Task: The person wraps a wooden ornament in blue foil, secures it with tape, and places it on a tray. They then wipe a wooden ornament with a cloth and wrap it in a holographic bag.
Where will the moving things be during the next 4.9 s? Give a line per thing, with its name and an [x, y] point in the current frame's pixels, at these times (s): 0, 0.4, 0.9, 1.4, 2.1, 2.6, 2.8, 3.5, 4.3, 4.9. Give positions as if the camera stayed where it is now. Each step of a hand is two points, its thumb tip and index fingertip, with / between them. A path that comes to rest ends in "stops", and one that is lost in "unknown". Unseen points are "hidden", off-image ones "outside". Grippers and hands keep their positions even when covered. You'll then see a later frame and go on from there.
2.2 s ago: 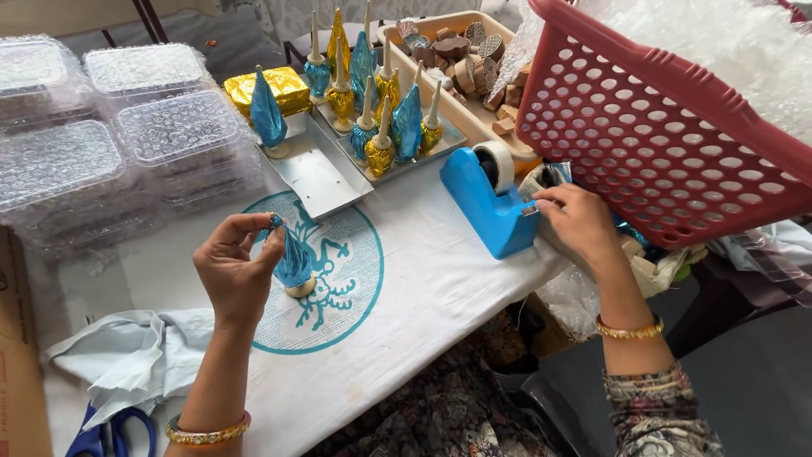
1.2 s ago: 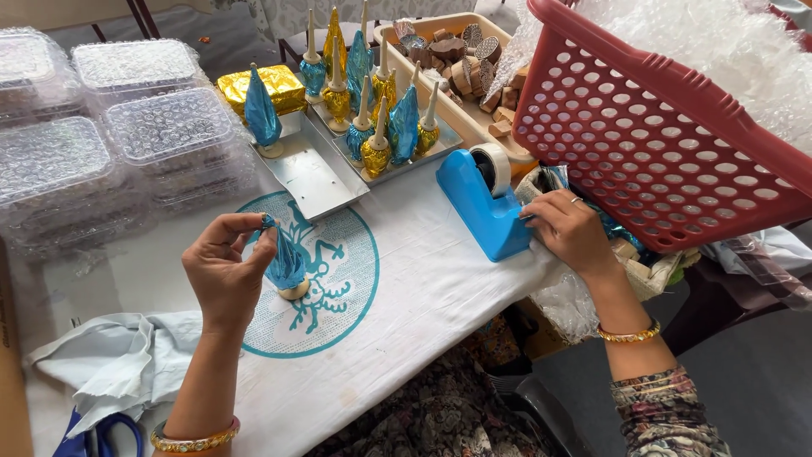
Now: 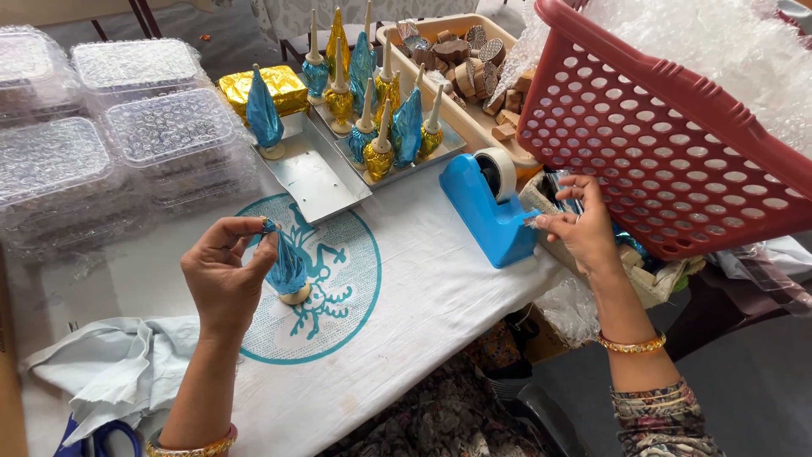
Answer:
piece of clear tape: [532, 221] [534, 223] [533, 219] [534, 225] [308, 223] [273, 222] [268, 223] [272, 226] stops
left hand: [274, 237]/[267, 226] [271, 235]/[264, 223] [269, 233]/[260, 221] [275, 234]/[268, 221] [276, 240]/[273, 231] [276, 241]/[249, 200] [276, 241]/[256, 201] [275, 240]/[273, 225] stops
right hand: [538, 218]/[561, 184] [541, 225]/[550, 203] [534, 234]/[541, 222] [538, 230]/[539, 228] [315, 218]/[323, 204] [276, 218]/[281, 208] [273, 222]/[280, 207] [278, 227]/[283, 212] [289, 236]/[281, 230] [283, 232]/[286, 227]

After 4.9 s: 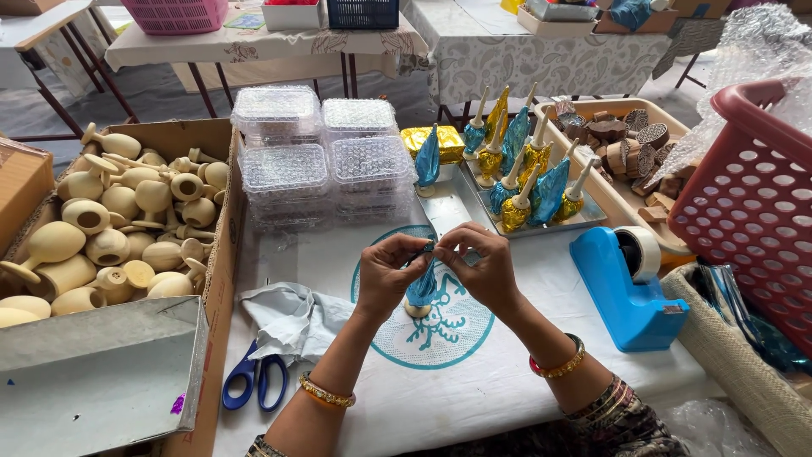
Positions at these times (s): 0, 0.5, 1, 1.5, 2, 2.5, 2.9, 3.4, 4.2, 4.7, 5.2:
blue foil-wrapped wooden ornament: [421, 284] [421, 284] [422, 284] [421, 283] [420, 284] [421, 283] [424, 267] stops
left hand: [428, 258]/[429, 246] [428, 258]/[428, 246] [429, 257]/[431, 245] [426, 255]/[429, 243] [426, 255]/[431, 243] [426, 255]/[430, 244] [410, 249]/[420, 240] [411, 267]/[415, 252] [407, 259]/[408, 258] [407, 256]/[408, 256] [411, 253]/[410, 256]
right hand: [436, 252]/[439, 248] [450, 248]/[445, 240] [439, 245]/[435, 237] [433, 249]/[427, 237] [430, 246]/[432, 240] [426, 245]/[427, 238] [434, 231]/[430, 229] [425, 273]/[423, 214] [418, 291]/[415, 239] [418, 289]/[417, 243] [419, 290]/[413, 252]

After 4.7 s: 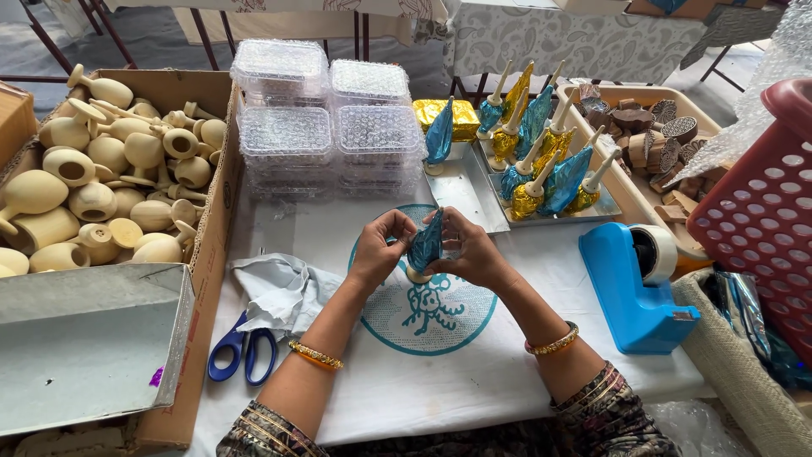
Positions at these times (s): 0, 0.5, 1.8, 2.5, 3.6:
blue foil-wrapped wooden ornament: [425, 249] [427, 245] [427, 237] [474, 151] [465, 137]
left hand: [414, 234]/[414, 235] [418, 232]/[416, 235] [427, 264]/[421, 233] [406, 237]/[403, 218] [410, 239]/[406, 222]
right hand: [423, 270]/[426, 223] [424, 272]/[420, 231] [420, 265]/[428, 236] [458, 177]/[474, 151] [456, 162]/[469, 123]

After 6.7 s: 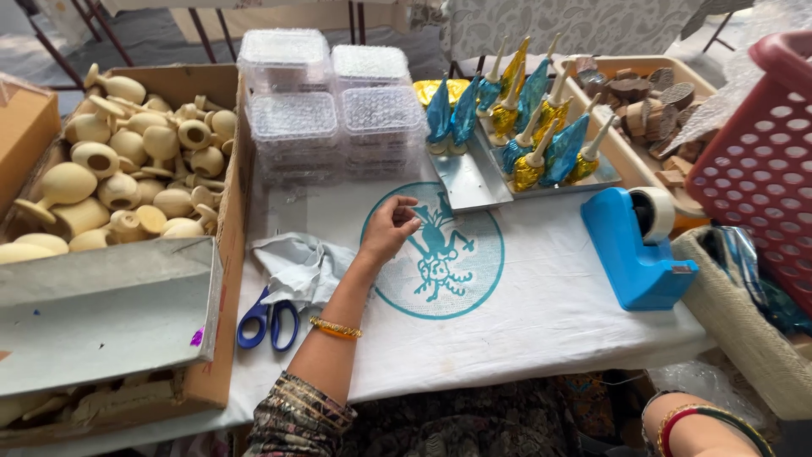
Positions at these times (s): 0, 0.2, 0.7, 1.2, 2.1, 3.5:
left hand: [420, 219]/[417, 203] [420, 220]/[417, 204] [412, 247]/[411, 239] outside outside outside
right hand: outside [562, 450]/[543, 425] [398, 274]/[404, 262] [395, 283]/[404, 274] [394, 278]/[402, 270] [396, 276]/[405, 267]

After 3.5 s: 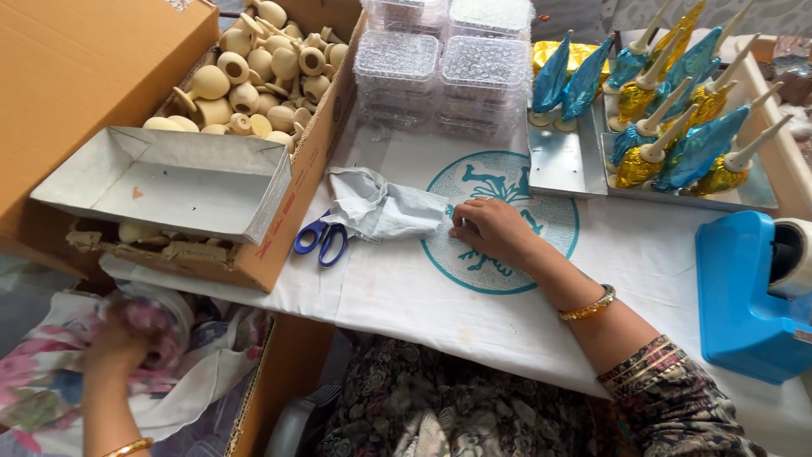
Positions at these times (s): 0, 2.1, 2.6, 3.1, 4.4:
pale blue wiping cloth: [383, 207] [383, 207] [383, 207] [383, 207] [458, 213]
pink floral fabric: [140, 355] hidden [148, 337] [155, 335] [161, 324]
right hand: [449, 234]/[461, 228] [456, 231]/[464, 226] [456, 230]/[466, 224] [454, 230]/[463, 224] [477, 209]/[471, 189]

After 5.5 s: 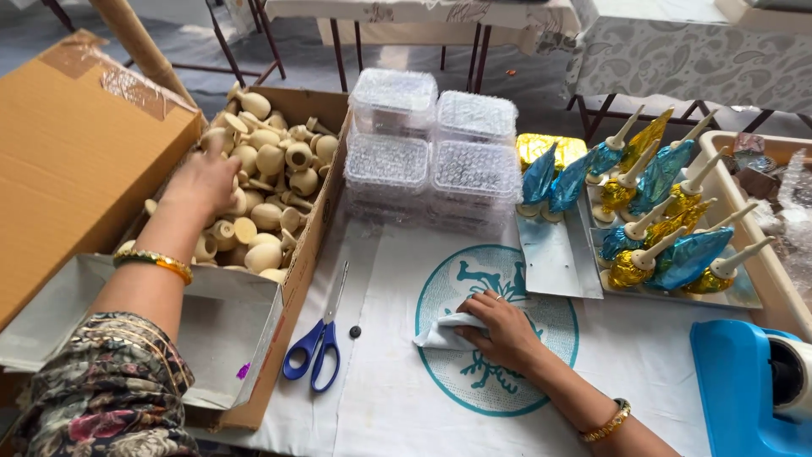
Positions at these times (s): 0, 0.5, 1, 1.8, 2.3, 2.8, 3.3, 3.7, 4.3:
pale blue wiping cloth: [448, 331] [446, 333] [445, 331] [446, 328] [445, 325] [448, 329] [525, 279] [477, 303] [486, 288]
slim wooden ornament: hidden hidden hidden hidden hidden [288, 121] [480, 295] [458, 292] [469, 279]
round wooden vase ornament: hidden hidden hidden hidden hidden [232, 196] [311, 215] [364, 228] [432, 244]
left hand: [234, 194]/[240, 165] [264, 238]/[298, 225] [282, 257]/[299, 240] [299, 238]/[311, 227] [300, 214]/[312, 206] [288, 166]/[305, 150] [457, 318]/[465, 308] [453, 301]/[463, 287] [474, 281]/[471, 270]
right hand: [457, 331]/[460, 316] [456, 332]/[459, 318] [456, 331]/[459, 317] [455, 330]/[459, 315] [455, 328]/[458, 313] [461, 327]/[460, 314] [526, 287]/[537, 282] [471, 324]/[472, 301] [491, 304]/[485, 289]

